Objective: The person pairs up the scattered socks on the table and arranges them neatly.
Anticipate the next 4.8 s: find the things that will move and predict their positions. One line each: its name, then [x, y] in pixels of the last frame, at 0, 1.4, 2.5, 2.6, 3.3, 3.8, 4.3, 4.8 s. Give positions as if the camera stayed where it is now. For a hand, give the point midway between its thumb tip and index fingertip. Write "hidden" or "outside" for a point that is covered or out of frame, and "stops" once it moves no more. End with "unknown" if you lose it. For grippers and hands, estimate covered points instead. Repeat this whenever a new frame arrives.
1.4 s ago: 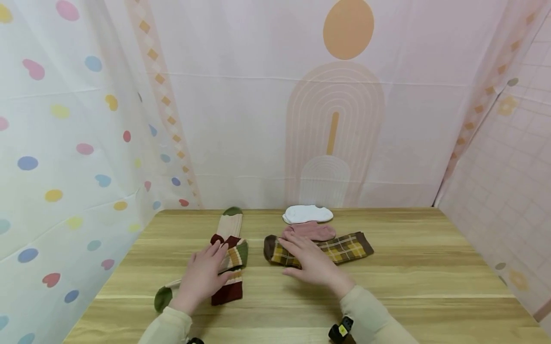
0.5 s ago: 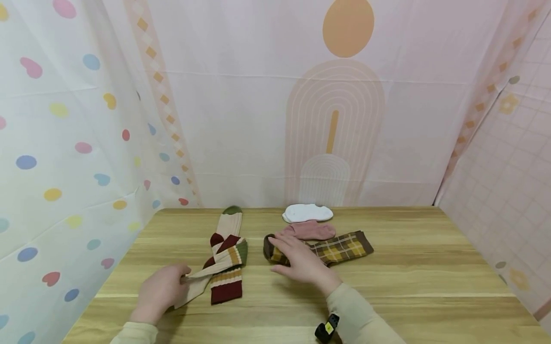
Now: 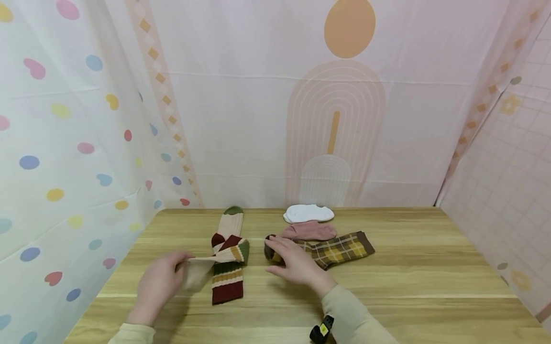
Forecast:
beige striped sock with green toe and maroon cuff: [214, 259] [234, 225] [215, 246] [215, 247] [214, 250] stops
left hand: [180, 258] [206, 214] [182, 240] [181, 243] [174, 259] [159, 260] [156, 272] [152, 273]
right hand: [254, 253] [262, 245] [254, 253] [253, 254] [243, 265] [237, 271] [235, 274] [233, 279]

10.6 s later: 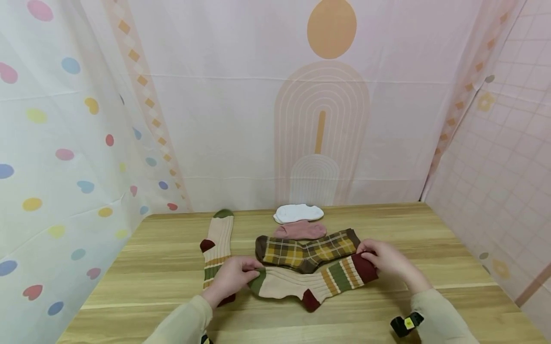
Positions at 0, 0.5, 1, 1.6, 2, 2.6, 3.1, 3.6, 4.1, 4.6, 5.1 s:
left hand: [249, 270] [249, 268] [239, 260] [220, 255] [208, 253] [205, 246] [205, 241] [201, 239] [193, 237] [190, 237] [189, 238]
right hand: [346, 254] [342, 253] [343, 247] [325, 248] [310, 248] [274, 253] [244, 266] [216, 287] [209, 297] stops

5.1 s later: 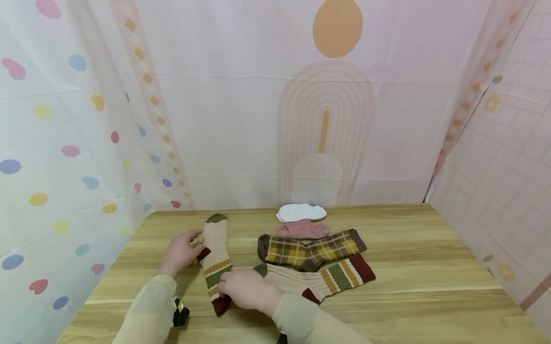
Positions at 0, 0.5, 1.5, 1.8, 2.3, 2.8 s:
beige striped sock with green toe and maroon cuff: [216, 259] [216, 267] [228, 275] [229, 276] [230, 278] hidden
right hand: [214, 292] [221, 287] [245, 282] [248, 282] [254, 277] unknown

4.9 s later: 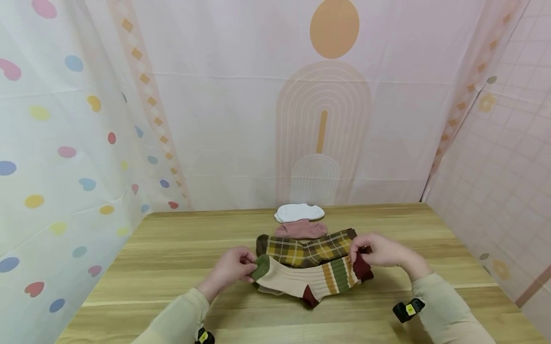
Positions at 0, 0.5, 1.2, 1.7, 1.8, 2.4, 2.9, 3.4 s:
left hand: [245, 266] [245, 267] [251, 260] [285, 287] [288, 289] [290, 295] [283, 306] unknown
right hand: [344, 257] [346, 258] [342, 263] [332, 269] [332, 270] [331, 273] [331, 277] unknown

